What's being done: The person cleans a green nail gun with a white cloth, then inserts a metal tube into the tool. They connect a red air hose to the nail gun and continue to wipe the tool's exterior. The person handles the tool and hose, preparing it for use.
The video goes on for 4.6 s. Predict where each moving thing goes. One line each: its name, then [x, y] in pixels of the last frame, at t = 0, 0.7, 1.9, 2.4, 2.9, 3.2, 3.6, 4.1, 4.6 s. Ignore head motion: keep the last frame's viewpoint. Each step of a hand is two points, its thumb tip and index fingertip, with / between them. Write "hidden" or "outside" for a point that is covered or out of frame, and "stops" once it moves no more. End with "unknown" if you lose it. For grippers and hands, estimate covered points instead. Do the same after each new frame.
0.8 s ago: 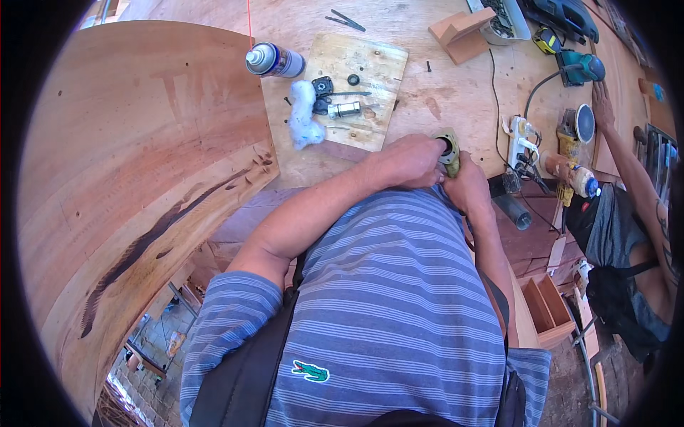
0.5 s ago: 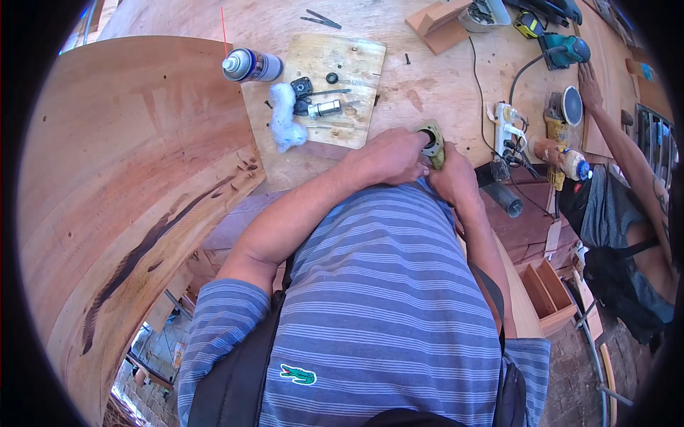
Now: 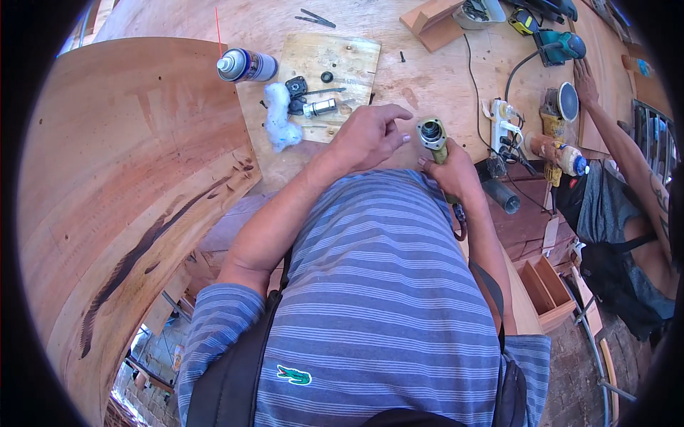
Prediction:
green nail gun: [435, 142] [447, 131] [551, 114] [533, 103] [508, 100] [495, 99] [532, 103] [494, 124] [460, 110]
red air hose: [462, 228] [462, 228] [446, 183] [431, 181] [430, 183] [421, 181] [407, 173] [395, 143] [389, 149]
left hand: [406, 139]/[408, 120] [392, 137]/[391, 122] [476, 148]/[476, 137] [451, 128]/[450, 127] [453, 131]/[448, 132] [453, 129]/[449, 129] [450, 123]/[443, 125] [406, 102]/[391, 80] [386, 119]/[375, 88]
right hand: [423, 162]/[439, 151] [421, 151]/[437, 139] [540, 89]/[530, 94] [503, 69]/[499, 79] [488, 72]/[482, 83] [484, 73]/[482, 84] [522, 73]/[520, 82] [464, 121]/[474, 126] [440, 121]/[456, 113]

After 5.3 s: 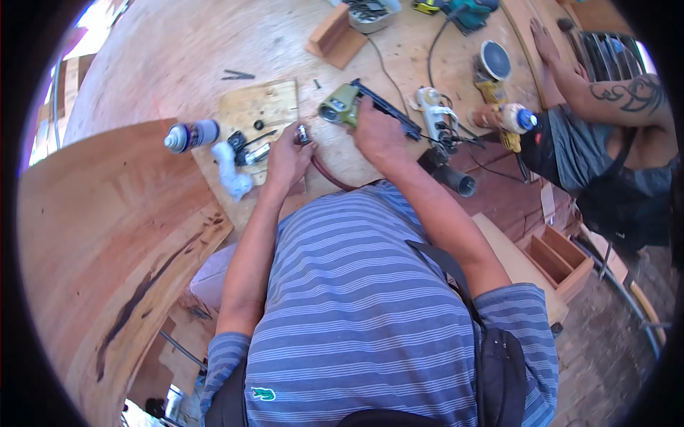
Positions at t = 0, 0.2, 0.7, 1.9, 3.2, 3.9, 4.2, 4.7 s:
red air hose: [324, 172] [325, 171] [328, 169] [324, 167] [299, 193] [308, 178] stops
white cloth: [231, 172] [231, 172] [231, 172] [231, 172] [312, 125] [403, 108] [380, 108] [302, 145]
silver metal tube: [256, 154] [256, 154] [256, 154] [256, 154] [256, 154] [267, 152] [261, 154] [271, 152]
left hand: [315, 145]/[302, 121] [313, 147]/[297, 121] [320, 148]/[305, 119] [302, 147]/[290, 131] [269, 140]/[295, 135] [269, 161]/[264, 147] [267, 165]/[263, 152] [284, 156]/[287, 147]
right hand: [357, 127]/[370, 106] [345, 128]/[362, 99] [349, 134]/[360, 100] [448, 143]/[450, 134] [277, 154]/[270, 119] [425, 85]/[394, 83] [388, 92]/[365, 83] [303, 155]/[293, 136]

